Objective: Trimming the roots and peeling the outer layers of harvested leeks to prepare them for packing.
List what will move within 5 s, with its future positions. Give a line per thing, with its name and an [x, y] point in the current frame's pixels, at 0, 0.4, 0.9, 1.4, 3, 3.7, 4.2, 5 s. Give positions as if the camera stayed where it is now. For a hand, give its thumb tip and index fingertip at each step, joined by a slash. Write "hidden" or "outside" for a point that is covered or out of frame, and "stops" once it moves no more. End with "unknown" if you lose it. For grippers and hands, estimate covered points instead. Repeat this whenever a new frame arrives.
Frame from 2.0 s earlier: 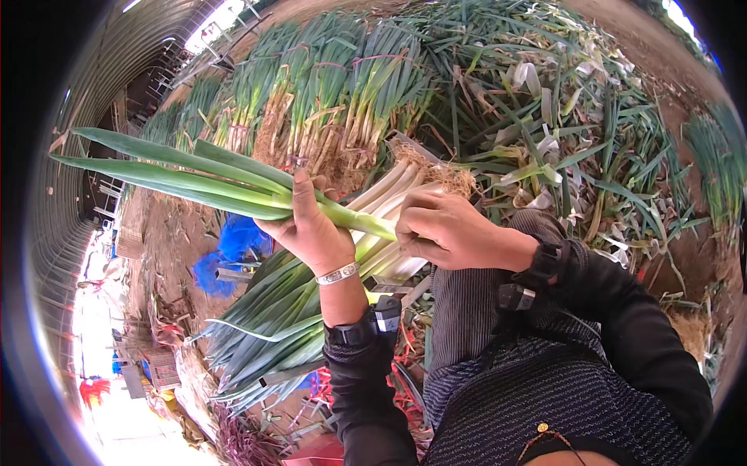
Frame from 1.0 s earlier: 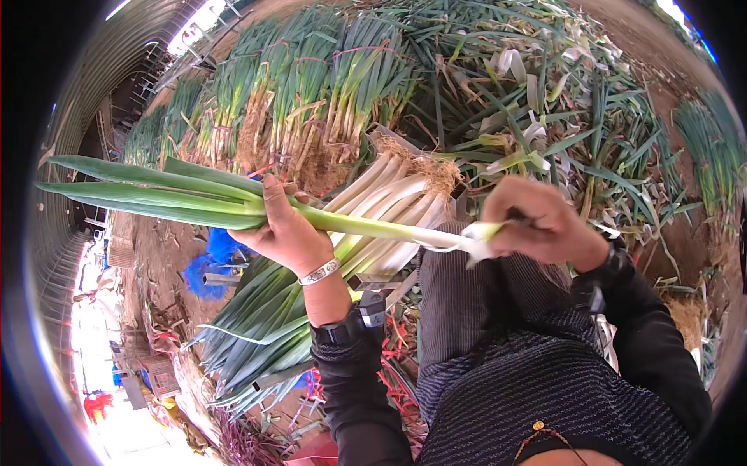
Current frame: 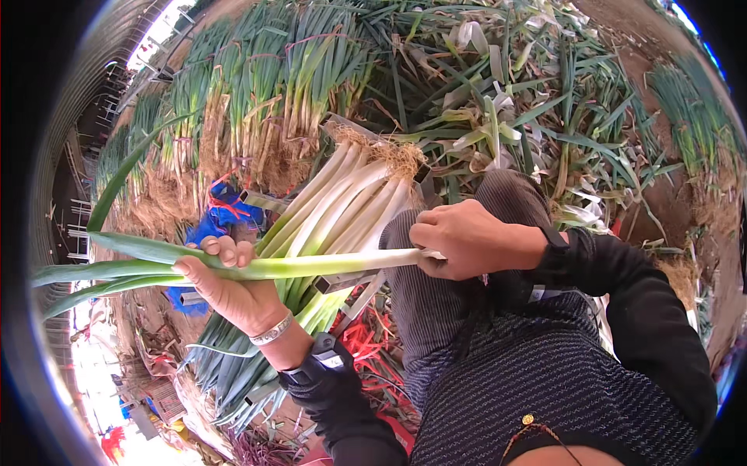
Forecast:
leek with long white stalk: [274, 268] [271, 281] [269, 284] [268, 292] [246, 308] [221, 297] [244, 254] [269, 235]
left hand: [179, 268]/[202, 248] [177, 287]/[191, 261] [176, 289]/[194, 263] [177, 305]/[186, 277] [158, 289]/[173, 289] [148, 330]/[163, 316] [189, 305]/[199, 295] [235, 271]/[249, 277]
right hand: [428, 258]/[432, 243] [426, 255]/[429, 245] [421, 260]/[423, 246] [436, 236]/[434, 227] [462, 227]/[448, 238] [362, 240]/[332, 227] [331, 162]/[317, 163] [349, 154]/[341, 150]

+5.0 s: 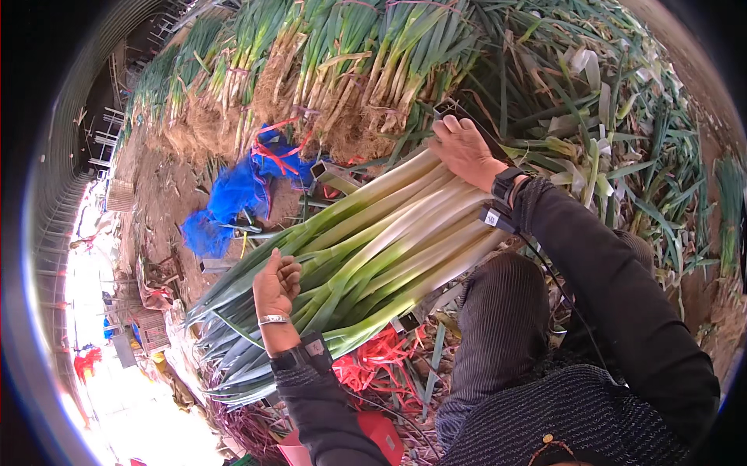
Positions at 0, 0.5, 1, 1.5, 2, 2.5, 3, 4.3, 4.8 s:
leek with long white stalk: [327, 218] [352, 201] hidden hidden hidden hidden hidden hidden hidden
leek with bent leaf and brownish outer skin: [642, 213] [642, 213] [642, 213] [632, 209] [639, 195] [670, 212] [631, 169] [579, 146] [594, 142]
left hand: [273, 247]/[287, 257] [301, 235]/[290, 225] [386, 179]/[377, 161] [614, 208]/[609, 197] [595, 201]/[590, 198] [611, 204]/[605, 200] [641, 152]/[640, 148] [579, 103]/[565, 105] [607, 119]/[593, 112]
right hand: [445, 152]/[437, 143] [443, 157]/[440, 152] [589, 163]/[588, 149] [606, 251]/[608, 255] [616, 230]/[608, 226] [666, 264]/[652, 251] [643, 283]/[619, 281] [677, 170]/[673, 158] [599, 163]/[602, 149]

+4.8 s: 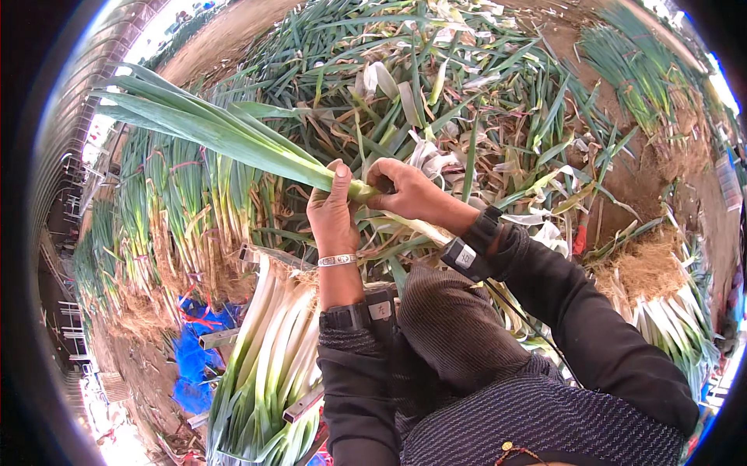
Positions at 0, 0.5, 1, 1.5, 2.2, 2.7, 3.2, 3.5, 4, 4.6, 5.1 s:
leek with bent leaf and brownish outer skin: [356, 190] [365, 187] [376, 192] [377, 195] [369, 200] [334, 226] [306, 228] [332, 211] [320, 216] [328, 210] [331, 210]
left hand: [343, 167]/[339, 165] [360, 179]/[345, 160] [359, 178]/[350, 163] [357, 182]/[347, 166] [336, 184]/[335, 155] [252, 205]/[267, 184] [223, 223]/[237, 209] [253, 194]/[279, 184] [259, 192]/[295, 176] [276, 183]/[310, 170] [284, 183]/[318, 172]
right hand: [368, 208]/[371, 187] [387, 202]/[391, 187] [437, 246]/[441, 226] [452, 187]/[453, 155] [443, 233]/[442, 228] [500, 179]/[495, 176] [520, 153]/[528, 131] [369, 215]/[361, 193] [334, 195]/[337, 188] [341, 200]/[348, 182] [352, 193]/[353, 184]

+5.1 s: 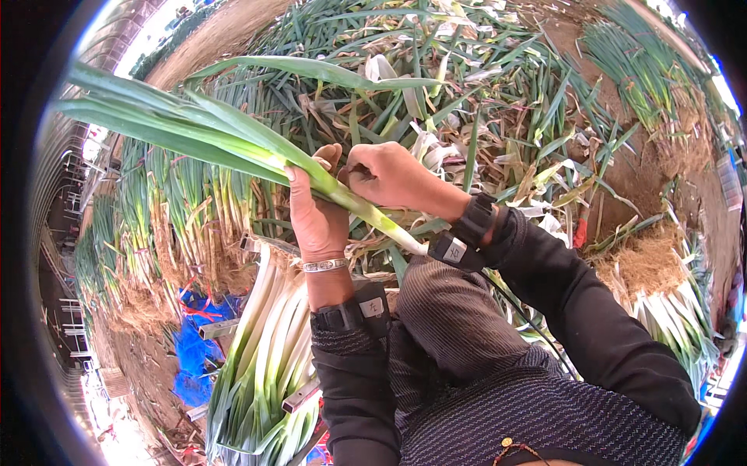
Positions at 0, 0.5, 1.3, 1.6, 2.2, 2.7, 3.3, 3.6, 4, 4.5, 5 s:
leek with bent leaf and brownish outer skin: [334, 190] [328, 177] [345, 191] [336, 204] [344, 198] [350, 194] [350, 196] [344, 199] [348, 203] [343, 212] [357, 207]
left hand: [286, 169]/[320, 159] [288, 170]/[320, 151] [283, 178]/[330, 158] [258, 188]/[299, 168] [331, 172]/[309, 155] [333, 181]/[303, 141] [294, 171]/[316, 135] [286, 177]/[315, 138] [281, 174]/[314, 146] [273, 174]/[305, 151] [286, 165]/[319, 144]
right hand: [354, 181]/[354, 172] [324, 191]/[328, 176] [336, 157]/[333, 172] [349, 176]/[348, 190] [362, 189]/[370, 182] [372, 179]/[379, 180] [358, 199]/[352, 183] [356, 203]/[348, 183] [358, 211]/[356, 185] [432, 213]/[425, 200] [397, 197]/[389, 175]

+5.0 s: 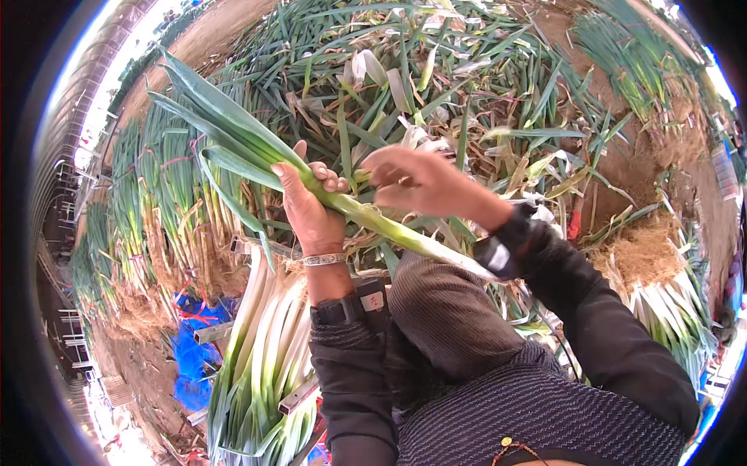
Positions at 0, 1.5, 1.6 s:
leek with bent leaf and brownish outer skin: [344, 205] [343, 182] [343, 182]
left hand: [271, 166]/[304, 143] [305, 164]/[296, 146] [302, 164]/[294, 147]
right hand: [384, 194]/[375, 171] [385, 205]/[387, 199] [389, 208]/[392, 203]

